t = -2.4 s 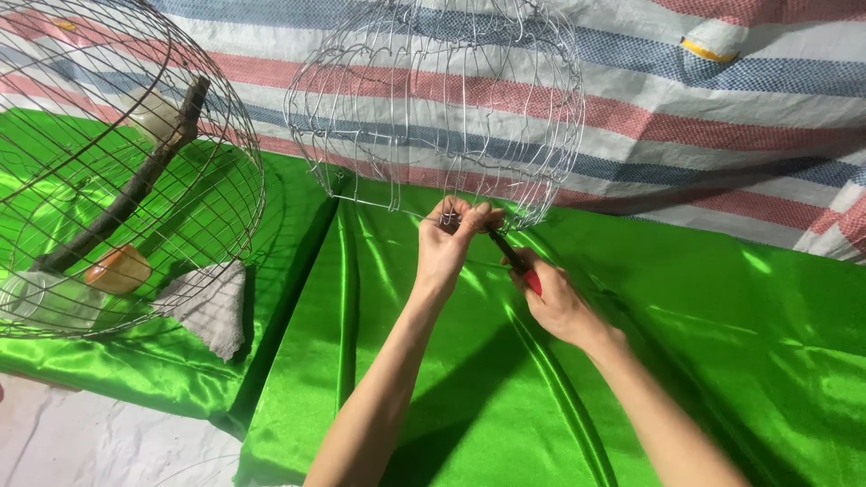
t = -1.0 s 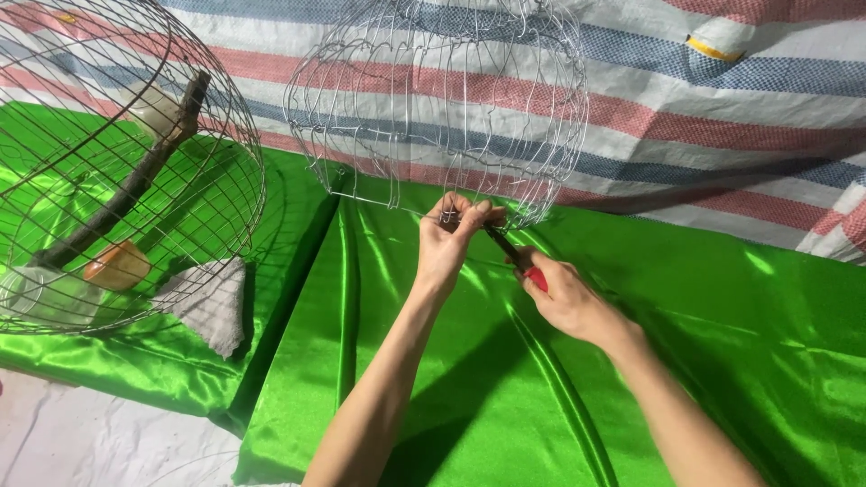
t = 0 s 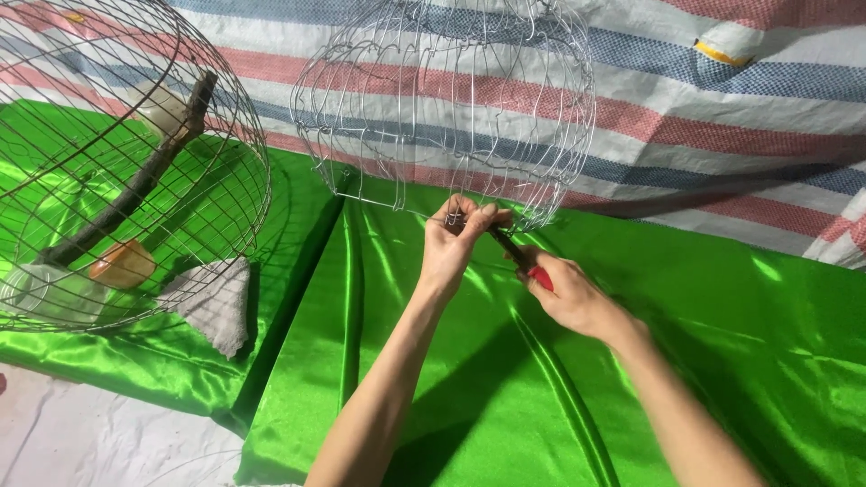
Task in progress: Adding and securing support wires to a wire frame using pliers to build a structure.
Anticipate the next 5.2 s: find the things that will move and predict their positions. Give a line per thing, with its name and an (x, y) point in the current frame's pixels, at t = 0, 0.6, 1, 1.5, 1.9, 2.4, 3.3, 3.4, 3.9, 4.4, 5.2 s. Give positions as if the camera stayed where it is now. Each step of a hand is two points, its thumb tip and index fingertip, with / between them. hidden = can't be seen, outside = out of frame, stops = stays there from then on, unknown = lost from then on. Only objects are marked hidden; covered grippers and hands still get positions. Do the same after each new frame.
red-handled pliers: (528, 266) (529, 266) (527, 269) (505, 286) (501, 285) (498, 286) stops
right hand: (527, 282)/(518, 278) (525, 282)/(516, 275) (518, 285)/(515, 284) (492, 283)/(479, 272) (490, 284)/(479, 272) (488, 284)/(477, 275) stops

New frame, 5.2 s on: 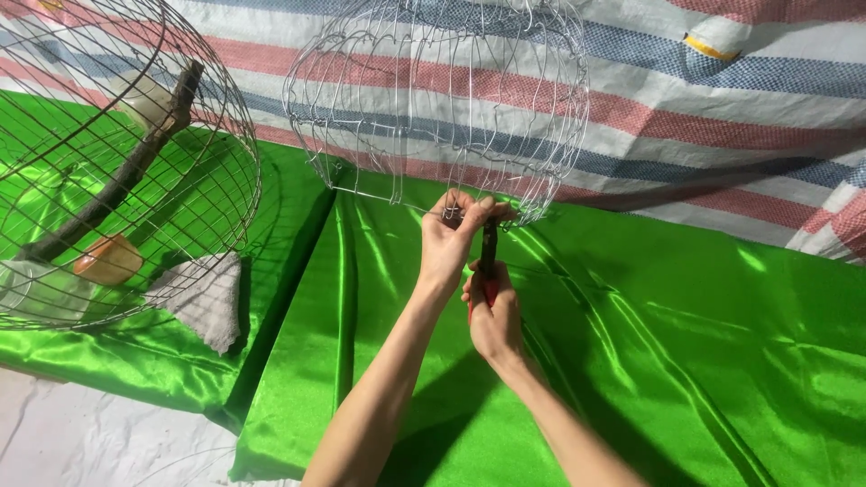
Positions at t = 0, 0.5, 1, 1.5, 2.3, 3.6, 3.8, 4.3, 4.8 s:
silver wire cage frame: (436, 97) (436, 99) (441, 107) (445, 125) (437, 136) (452, 141) (456, 141) (464, 140) (472, 130)
red-handled pliers: (487, 279) (509, 300) (618, 346) (638, 363) stops
left hand: (511, 195)/(495, 214) (503, 197)/(487, 213) (472, 215)/(488, 225) (466, 259)/(484, 272) (469, 291)/(458, 269) (422, 287)/(442, 292) (422, 286)/(444, 296) (406, 276)/(433, 274) (404, 270)/(428, 268)
right hand: (477, 276)/(467, 271) (490, 301)/(489, 287) (613, 367)/(628, 330) (514, 270)/(517, 251) (509, 281)/(505, 280) (535, 270)/(552, 250) (537, 270)/(548, 247) (536, 269)/(543, 245) (531, 270)/(530, 260)

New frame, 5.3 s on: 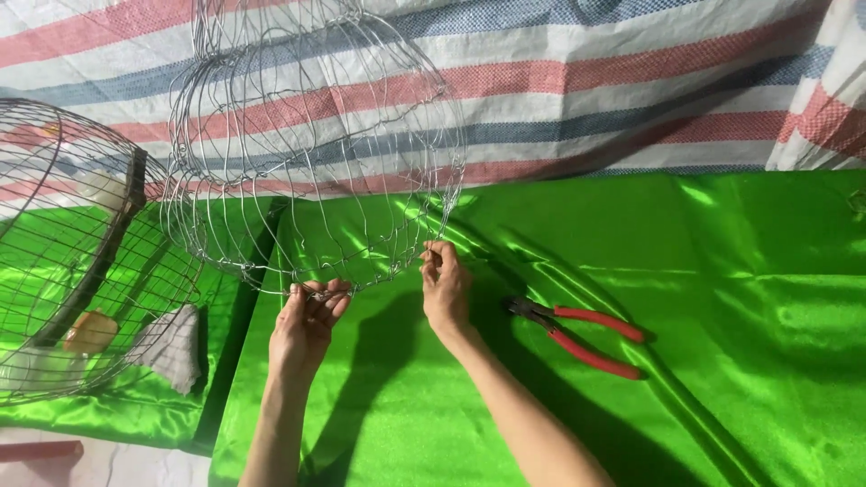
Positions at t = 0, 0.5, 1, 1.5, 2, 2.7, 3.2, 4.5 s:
silver wire cage frame: (315, 146) (319, 147) (317, 151) (316, 153) (318, 154) (319, 152) (315, 156) (294, 151)
left hand: (296, 289)/(318, 283) (295, 289)/(315, 283) (297, 292)/(318, 286) (298, 291)/(319, 285) (303, 298)/(323, 291) (300, 294)/(320, 287) (300, 296)/(322, 290) (279, 280)/(304, 274)
right hand: (428, 260)/(427, 251) (435, 252)/(438, 239) (427, 254)/(440, 242) (425, 254)/(432, 242) (435, 253)/(433, 244) (428, 256)/(447, 228) (425, 256)/(439, 232) (420, 252)/(431, 233)

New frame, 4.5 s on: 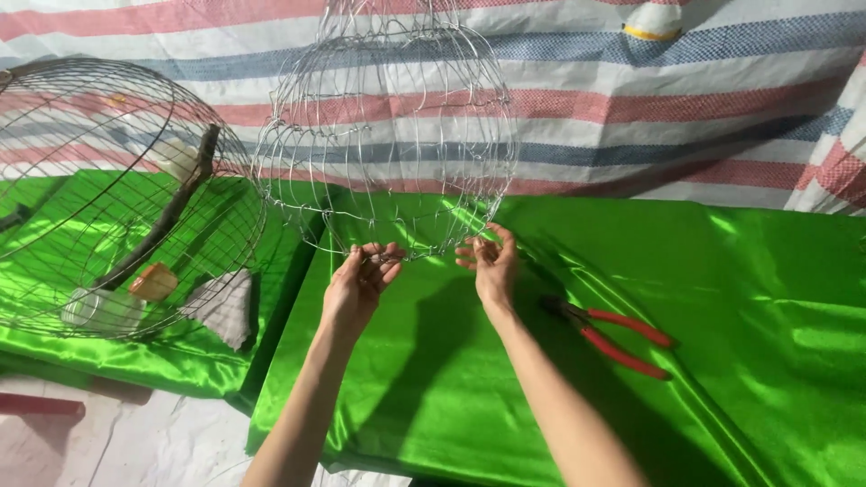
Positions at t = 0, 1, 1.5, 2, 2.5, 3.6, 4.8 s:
left hand: (357, 247)/(380, 244) (361, 249)/(385, 246) (364, 253)/(386, 251) (365, 255)/(388, 253) (364, 253)/(388, 251) (365, 262)/(389, 260) (365, 263)/(388, 260)
right hand: (480, 240)/(490, 225) (472, 243)/(469, 241) (480, 243)/(478, 237) (483, 249)/(481, 237) (466, 258)/(469, 245) (471, 258)/(464, 250) (450, 269)/(449, 267)

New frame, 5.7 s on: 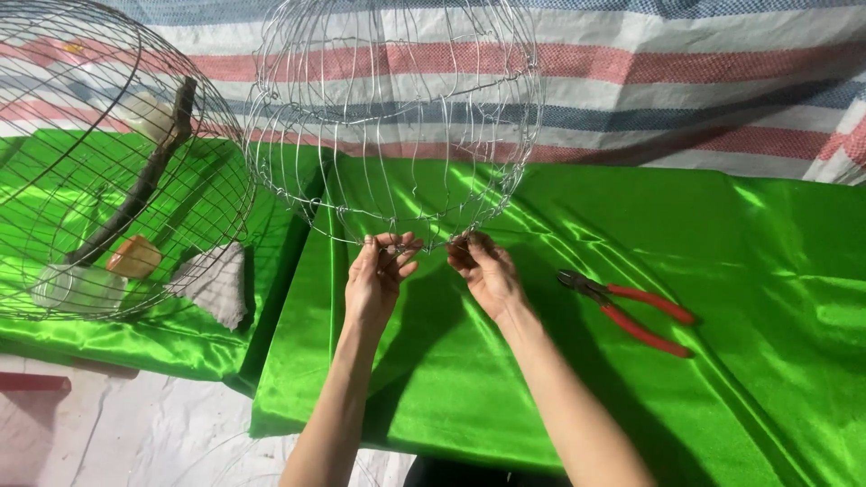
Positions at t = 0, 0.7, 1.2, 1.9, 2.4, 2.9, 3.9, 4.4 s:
silver wire cage frame: (395, 106) (394, 107) (392, 108) (392, 108) (387, 107) (387, 111) (408, 107) (420, 106)
left hand: (369, 238)/(396, 235) (371, 239)/(397, 236) (369, 239)/(396, 236) (367, 240)/(394, 237) (366, 240)/(392, 236) (365, 243)/(392, 239) (362, 269)/(322, 262) unknown

